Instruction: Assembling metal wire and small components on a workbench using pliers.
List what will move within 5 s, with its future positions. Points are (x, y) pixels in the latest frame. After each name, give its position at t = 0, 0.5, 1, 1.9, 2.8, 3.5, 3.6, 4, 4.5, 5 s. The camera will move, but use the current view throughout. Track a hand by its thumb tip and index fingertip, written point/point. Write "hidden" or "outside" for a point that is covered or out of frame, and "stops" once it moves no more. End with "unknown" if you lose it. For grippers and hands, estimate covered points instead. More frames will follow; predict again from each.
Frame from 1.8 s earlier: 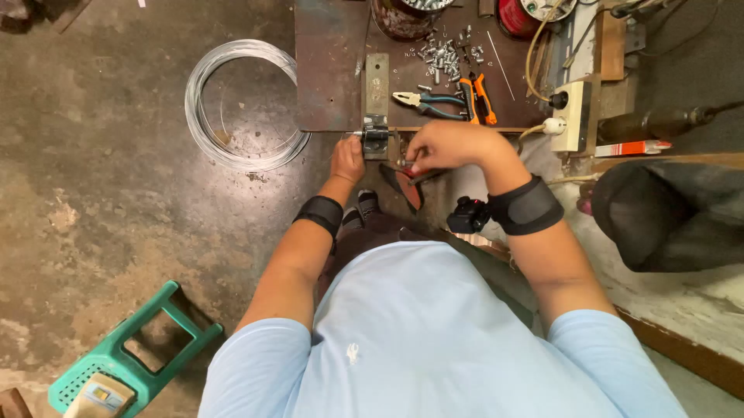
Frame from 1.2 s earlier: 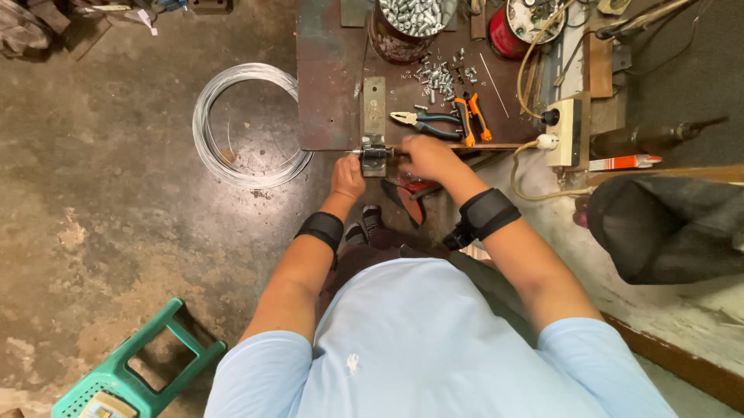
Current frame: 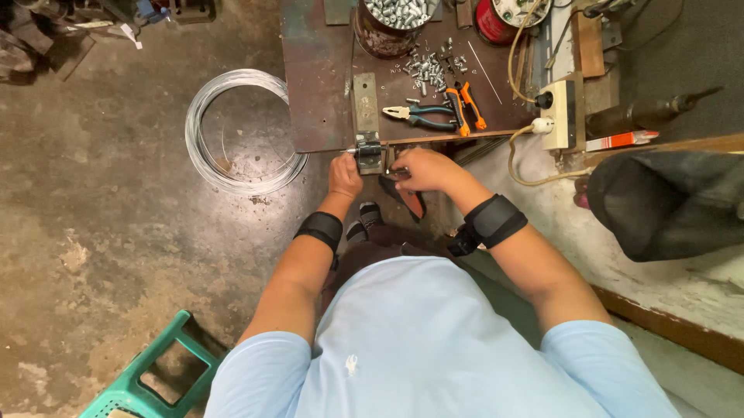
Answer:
length of thin metal wire: (349, 152) (344, 151) (347, 148) (346, 147) (348, 142) (351, 130) (349, 130) (348, 135) (324, 150) (325, 151)
metal winding crank: (388, 164) (389, 138) (386, 136) (386, 144) (385, 115) (388, 147) (389, 135) (386, 143) (388, 119) (391, 154)
left hand: (352, 154)/(355, 160) (349, 155)/(354, 148) (349, 151)/(356, 146) (351, 149)/(355, 150) (352, 148)/(353, 142) (352, 127)/(351, 142) (354, 127)/(351, 143) (353, 132)/(348, 150) (336, 148)/(320, 146) (348, 160)/(339, 148)
right hand: (400, 189)/(395, 171) (406, 138)/(396, 124) (402, 141)/(390, 129) (406, 156)/(400, 148) (395, 98)/(392, 91) (391, 162)/(396, 161) (392, 131)/(395, 127) (400, 147)/(397, 147) (396, 118)/(394, 105) (447, 115)/(464, 93)

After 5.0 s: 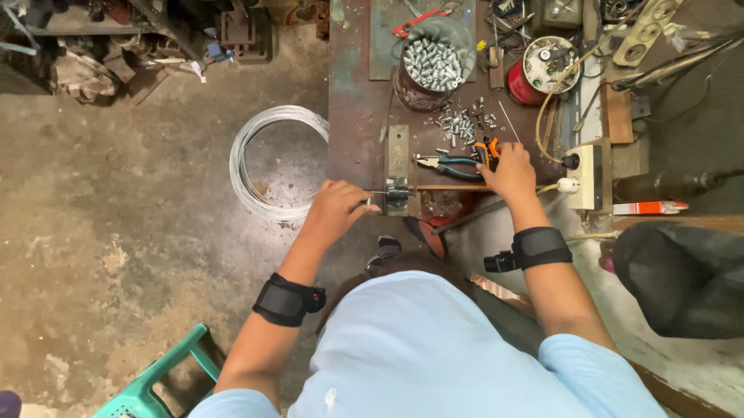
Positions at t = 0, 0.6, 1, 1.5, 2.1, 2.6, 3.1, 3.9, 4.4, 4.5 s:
orange-handled cutters: (486, 150) (491, 142) (484, 152) (461, 191) (458, 194) (453, 195) (453, 195) (454, 197) (472, 184) (473, 184)
length of thin metal wire: (353, 200) (346, 184) (367, 169) (358, 155) (350, 143) (356, 142) (356, 146) (363, 142) (376, 133) (377, 134)
left hand: (375, 211)/(368, 198) (371, 193)/(370, 185) (383, 180)/(391, 174) (385, 178)/(394, 175) (392, 185)/(397, 182) (391, 186)/(397, 183) (389, 187)/(394, 186) (394, 182)/(399, 180) (409, 172)/(414, 172) (408, 173)/(414, 172)
right hand: (479, 167)/(498, 148) (494, 154)/(501, 152) (496, 158)/(488, 165) (466, 209)/(471, 194) (466, 214)/(466, 197) (463, 214)/(466, 192) (465, 214)/(469, 195) (464, 217)/(470, 192) (482, 197)/(490, 176) (486, 196)/(491, 178)

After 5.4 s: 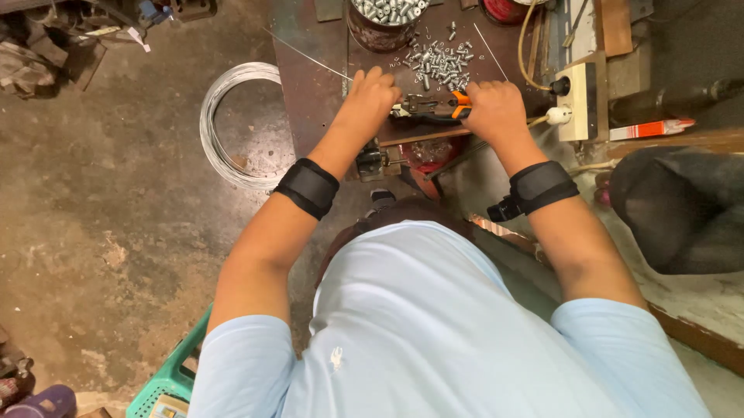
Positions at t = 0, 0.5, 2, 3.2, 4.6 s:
orange-handled cutters: (453, 106) (478, 91) (461, 91) stops
length of thin metal wire: (339, 74) (290, 89) (288, 68) (301, 39) (301, 39)
left hand: (387, 101)/(395, 99) (353, 104)/(349, 96) (356, 118)/(354, 95) (348, 128)/(343, 119) (356, 94)/(353, 77)
right hand: (464, 109)/(475, 100) (468, 107)/(500, 86) (395, 143)/(394, 140) (424, 97)/(429, 93) (420, 120)/(424, 98)

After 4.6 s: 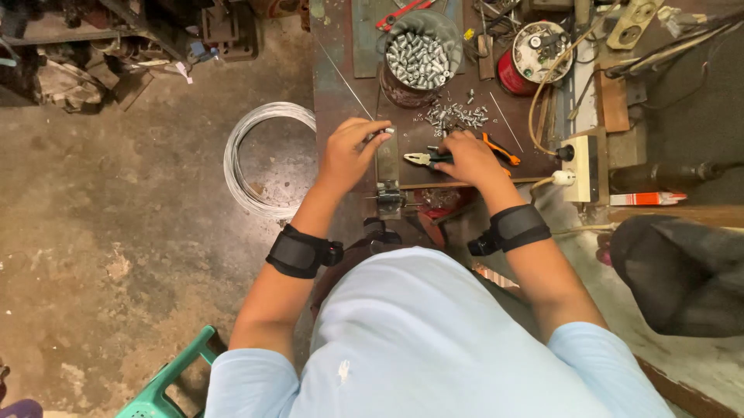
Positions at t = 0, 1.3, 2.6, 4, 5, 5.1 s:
blue-handled pliers: (434, 159) (422, 145) (401, 161) stops
small silver wire spring: (388, 130) (372, 122) (371, 135) stops
left hand: (389, 137)/(388, 122) (369, 126)/(369, 117) (370, 141)/(369, 129) (365, 141)/(362, 123) (369, 143)/(369, 132) (368, 143)/(368, 132)
right hand: (436, 167)/(441, 147) (433, 147)/(431, 155) (415, 158)/(414, 173) (413, 162)/(406, 172) (411, 162)/(401, 174) (412, 161)/(401, 174)

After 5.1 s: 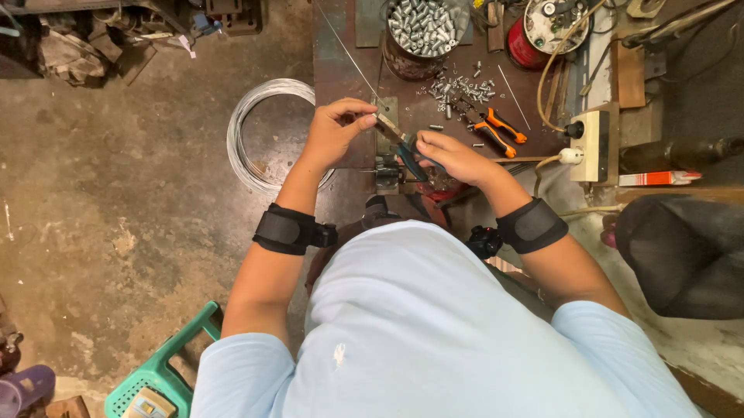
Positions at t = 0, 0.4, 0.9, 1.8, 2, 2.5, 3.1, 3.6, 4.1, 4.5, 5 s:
blue-handled pliers: (405, 145) (403, 145) (401, 144) (403, 151) (402, 150) (402, 141) (401, 145) (403, 147) (401, 149) (400, 135) (403, 125)
small silver wire spring: (378, 115) (376, 113) (373, 112) (375, 120) (373, 119) (374, 119) (379, 122) (381, 124) (374, 133) (373, 131) (380, 123)
left hand: (373, 121)/(374, 110) (372, 118)/(372, 107) (368, 116)/(361, 97) (369, 120)/(354, 102) (368, 120)/(352, 104) (371, 122)/(354, 100) (384, 133)/(372, 92) (387, 141)/(384, 124) (383, 148)/(376, 130) (377, 145)/(373, 125) (382, 136)/(380, 113)
right hand: (419, 142)/(407, 155) (417, 140)/(411, 156) (415, 139)/(412, 153) (417, 144)/(410, 160) (414, 144)/(406, 159) (419, 139)/(410, 149) (414, 143)/(414, 156) (415, 150)/(420, 160) (411, 159)/(416, 162) (411, 159)/(411, 136) (409, 145)/(415, 105)

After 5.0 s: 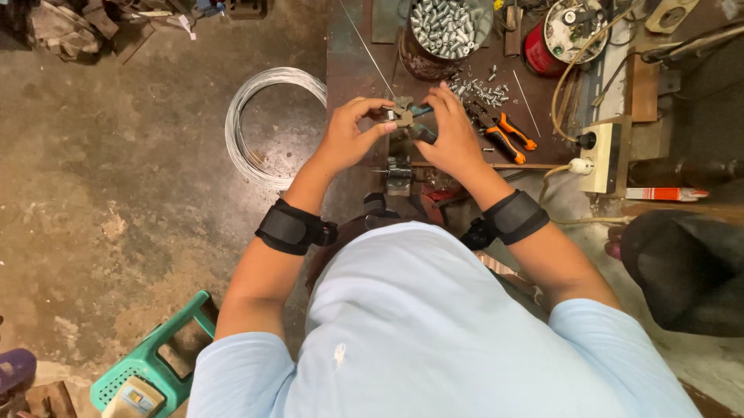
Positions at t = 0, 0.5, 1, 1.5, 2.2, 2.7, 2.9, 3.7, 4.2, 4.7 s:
blue-handled pliers: (413, 118) (417, 115) (424, 127) (448, 112) (442, 124) (439, 122) (441, 125) (445, 132) stops
length of thin metal wire: (369, 53) (369, 53) (369, 53) (369, 53) (362, 36) (340, 69) (350, 105) (361, 178) (356, 198) (271, 128)
small silver wire spring: (391, 115) (394, 105) (400, 109) (387, 74) hidden hidden hidden hidden hidden hidden
left hand: (392, 128)/(392, 105) (395, 114)/(395, 98) (401, 117)/(405, 99) (391, 83)/(388, 67) (399, 103)/(394, 78) (381, 85)/(376, 79) (384, 102)/(376, 98) (384, 180)/(367, 180) (251, 163)/(250, 136) (215, 134)/(250, 134)
right hand: (417, 140)/(426, 99) (420, 138)/(425, 107) (431, 147)/(420, 117) (445, 133)/(455, 118) (443, 141)/(456, 123) (442, 142)/(456, 117) (449, 143)/(456, 119) (422, 185)/(427, 181) (421, 188)/(428, 185) (421, 181)/(423, 173)

